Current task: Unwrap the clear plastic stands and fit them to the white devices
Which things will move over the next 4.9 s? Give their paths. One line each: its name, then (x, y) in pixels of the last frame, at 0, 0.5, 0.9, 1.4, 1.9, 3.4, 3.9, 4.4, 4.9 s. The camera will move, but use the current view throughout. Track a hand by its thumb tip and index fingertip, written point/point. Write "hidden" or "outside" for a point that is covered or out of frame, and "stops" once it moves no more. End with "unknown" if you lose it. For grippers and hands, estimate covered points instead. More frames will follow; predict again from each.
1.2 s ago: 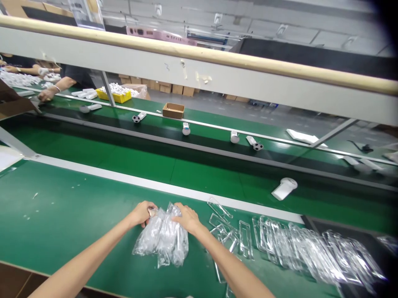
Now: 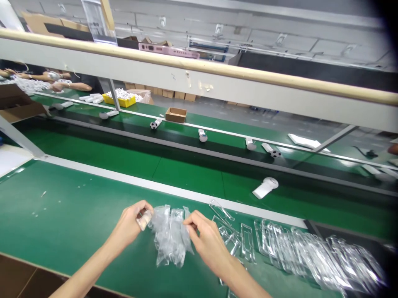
bundle of wrapped clear plastic stands: (170, 236) (168, 235) (170, 237) (168, 222) (171, 236) (177, 242) (177, 239) (177, 248) (178, 244)
thin plastic wrapping: hidden hidden (185, 235) (163, 278) (154, 251) (133, 254) (152, 283) (144, 289) (142, 287)
left hand: (149, 212)/(150, 215) (151, 206)/(152, 211) (152, 208)/(153, 211) (170, 260)/(172, 250) (160, 217)/(165, 208) (154, 218)/(149, 226) (163, 256)/(163, 247) (157, 254)/(171, 239) (155, 257)/(172, 243)
right hand: (192, 223)/(187, 229) (195, 221)/(189, 227) (195, 218)/(191, 220) (176, 234)/(172, 232) (184, 209)/(180, 212) (184, 243)/(181, 247) (181, 226)/(185, 212) (176, 224)/(169, 216) (174, 217)/(169, 219)

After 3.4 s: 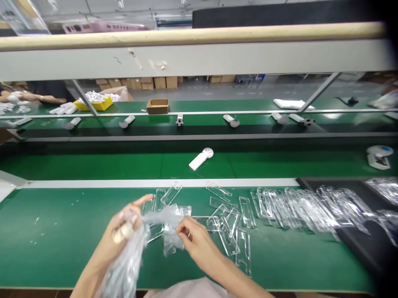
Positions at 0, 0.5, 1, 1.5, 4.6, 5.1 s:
thin plastic wrapping: (129, 257) (160, 274) (156, 280) (154, 279) hidden hidden
white round-headed device: (201, 158) (201, 158) (201, 158) (201, 158) (108, 159) (110, 160)
left hand: (143, 218)/(141, 227) (166, 248)/(166, 239) (163, 246)/(174, 229) (161, 250)/(176, 232) (125, 164)/(123, 153) (133, 155)/(126, 149)
right hand: (182, 232)/(178, 236) (182, 215)/(184, 201) (177, 214)/(169, 209) (173, 208)/(169, 212) unknown

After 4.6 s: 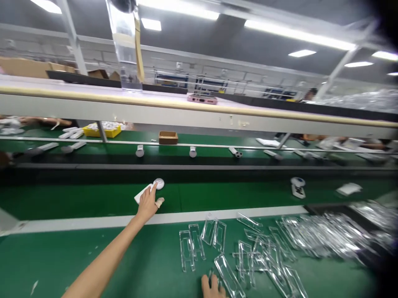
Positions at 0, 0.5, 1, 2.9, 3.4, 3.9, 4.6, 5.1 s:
white round-headed device: (149, 190) (139, 191) (159, 190) hidden (146, 188) (131, 185) stops
white round-headed device: (298, 187) (298, 187) (298, 187) (298, 187) (298, 187) (298, 187) (298, 187) (242, 190)
clear plastic stand: (220, 236) (220, 236) (220, 236) (220, 236) (220, 236) (224, 232) (247, 240) hidden
left hand: (160, 196)/(155, 184) (158, 186)/(149, 179) (161, 179)/(156, 176) (189, 212)/(186, 205) (145, 181)/(140, 186) (151, 198)/(149, 192) (249, 238)/(254, 234) (200, 210)/(195, 209)

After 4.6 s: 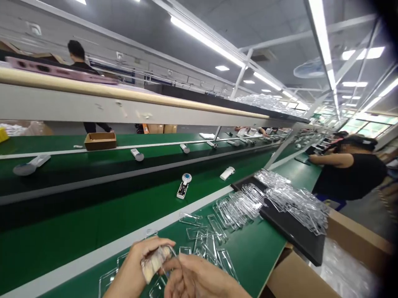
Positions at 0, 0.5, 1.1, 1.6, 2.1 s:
white round-headed device: (184, 185) (180, 188) (124, 226) outside outside
left hand: (169, 258)/(177, 246) (110, 243)/(114, 237) outside/(45, 286) outside/(32, 291) outside/(48, 271)
right hand: (179, 249)/(162, 283) (175, 189)/(180, 189) (133, 236)/(132, 220) outside/(73, 285) outside/(76, 286)

